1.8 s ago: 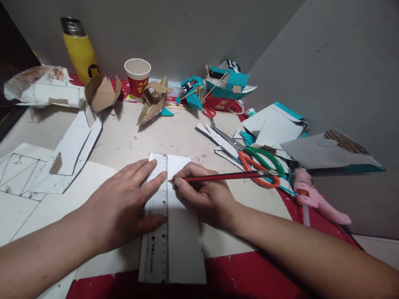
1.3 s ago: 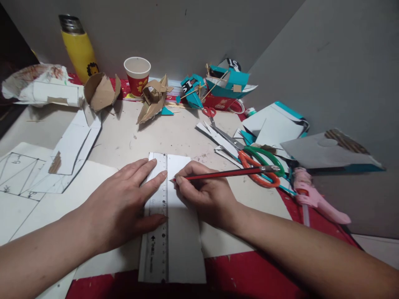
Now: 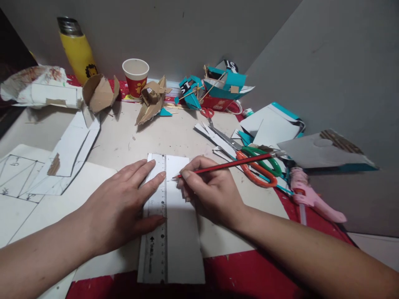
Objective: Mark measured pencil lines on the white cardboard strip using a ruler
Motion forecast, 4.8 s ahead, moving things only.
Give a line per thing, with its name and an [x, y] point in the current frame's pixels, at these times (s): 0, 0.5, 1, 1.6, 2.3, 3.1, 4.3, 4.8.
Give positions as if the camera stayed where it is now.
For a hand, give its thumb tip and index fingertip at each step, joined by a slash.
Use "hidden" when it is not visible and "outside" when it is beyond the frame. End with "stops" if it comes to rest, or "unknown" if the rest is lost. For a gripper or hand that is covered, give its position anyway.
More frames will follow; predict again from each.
red pencil: [223, 166] [218, 161] [216, 160] [215, 160] [215, 160] [243, 157] [230, 156] [233, 155]
clear plastic ruler: [156, 218] [143, 214] stops
left hand: [156, 214]/[164, 177] [144, 214]/[152, 173] [139, 207]/[150, 165] [141, 210]/[151, 166] [141, 213]/[152, 167] [141, 214]/[153, 167] [146, 215]/[149, 168] [148, 218]/[150, 169]
right hand: [181, 174]/[185, 179] [178, 170]/[181, 168] [180, 166]/[182, 166] [180, 167]/[182, 168] [179, 167]/[182, 167] [200, 151]/[197, 153] [192, 154]/[186, 157] [185, 154]/[183, 161]

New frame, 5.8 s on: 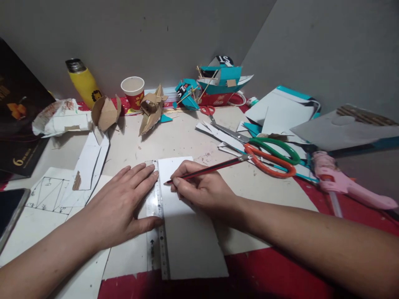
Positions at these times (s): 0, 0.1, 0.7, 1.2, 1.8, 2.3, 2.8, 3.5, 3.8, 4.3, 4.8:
red pencil: [208, 170] [207, 171] [204, 171] [204, 173] [204, 174] [204, 175] [195, 177] [189, 174] [195, 172] [232, 158] [231, 145]
right hand: [174, 182]/[175, 184] [173, 182]/[174, 186] [173, 182]/[173, 186] [171, 183]/[172, 187] [171, 184]/[170, 189] [172, 183]/[172, 189] [172, 184]/[170, 191] [171, 183]/[169, 187] [174, 181]/[171, 185] [189, 160]/[189, 162] [196, 145]/[195, 148]

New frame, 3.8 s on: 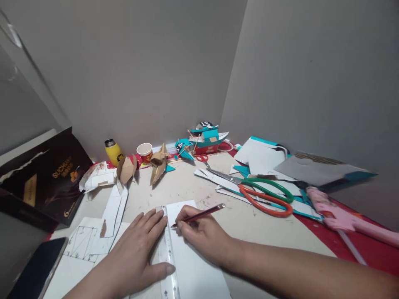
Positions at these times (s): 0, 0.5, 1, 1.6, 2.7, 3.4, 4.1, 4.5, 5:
red pencil: [198, 216] [220, 203] [220, 192] [208, 196] [216, 188] [217, 189] [220, 187] stops
clear plastic ruler: [166, 259] [168, 266] [170, 266] [184, 272] [199, 262] [199, 261] [200, 266] stops
left hand: [169, 270]/[167, 218] [172, 268]/[170, 220] [172, 264]/[171, 217] [186, 262]/[181, 215] [193, 246]/[189, 210] [189, 259]/[187, 210] [191, 261]/[188, 214] [191, 266]/[192, 217] [192, 267]/[194, 218]
right hand: [182, 225]/[180, 229] [189, 206]/[190, 208] [194, 193]/[194, 196] [188, 197]/[188, 199] [194, 189]/[195, 194] [194, 190]/[194, 194] [196, 187]/[198, 192] [199, 185]/[201, 189] [198, 185]/[200, 190]

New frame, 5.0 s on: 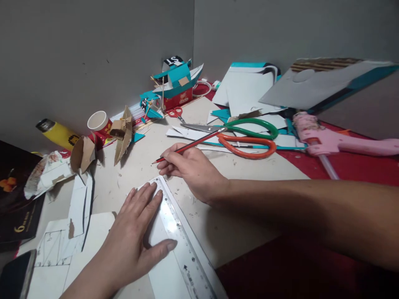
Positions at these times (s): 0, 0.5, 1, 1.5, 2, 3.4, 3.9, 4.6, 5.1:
red pencil: [189, 146] [188, 145] [188, 146] [190, 149] [193, 135] [207, 183] [206, 186] [203, 186] [220, 178]
right hand: [163, 154]/[164, 160] [163, 154]/[163, 160] [163, 156]/[162, 161] [161, 162]/[162, 164] [163, 159]/[163, 164] [177, 200]/[180, 204] [178, 200]/[180, 206] [177, 201]/[180, 204] [178, 190]/[180, 192]

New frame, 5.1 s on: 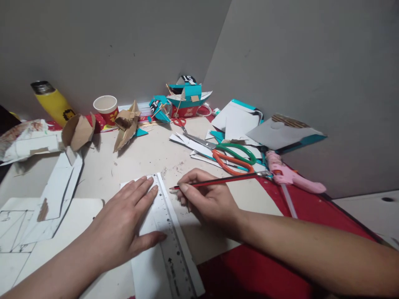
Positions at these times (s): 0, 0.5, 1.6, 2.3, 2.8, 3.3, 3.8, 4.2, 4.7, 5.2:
red pencil: [219, 181] [228, 142] [187, 246] [197, 232] [200, 221] [213, 236] [158, 197] [166, 195] stops
clear plastic ruler: [167, 236] [162, 228] [156, 229] [150, 191] [153, 214] [154, 218] [152, 220] [159, 221] stops
left hand: [159, 234]/[160, 189] [152, 229]/[159, 192] [131, 191]/[132, 177] [113, 181]/[115, 173] [135, 260]/[141, 228] [151, 275]/[151, 235] [159, 274]/[153, 235] [167, 296]/[155, 240] outside/[155, 239] outside/[155, 236]
right hand: [179, 186]/[180, 188] [204, 142]/[202, 150] [170, 271]/[163, 222] [178, 210]/[166, 193] [184, 203]/[164, 200] [190, 213]/[165, 200] [140, 191]/[129, 187] [152, 192]/[140, 184] stops

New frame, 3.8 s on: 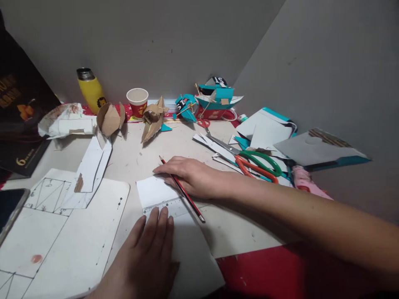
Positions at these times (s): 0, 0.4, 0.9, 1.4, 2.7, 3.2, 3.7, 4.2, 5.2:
red pencil: [182, 189] [190, 188] [191, 187] [191, 187] stops
clear plastic ruler: [173, 208] [180, 210] [180, 211] [179, 210] [180, 211] stops
left hand: [177, 257]/[173, 222] [185, 276]/[175, 227] [182, 281]/[176, 225] [180, 286]/[176, 223] [186, 282]/[174, 224] [182, 284]/[174, 224] [181, 282]/[173, 224] [180, 282]/[174, 223] [177, 289]/[174, 224]
right hand: [166, 180]/[155, 175] [176, 183]/[164, 173] [177, 184]/[167, 174] [177, 183]/[167, 175] stops

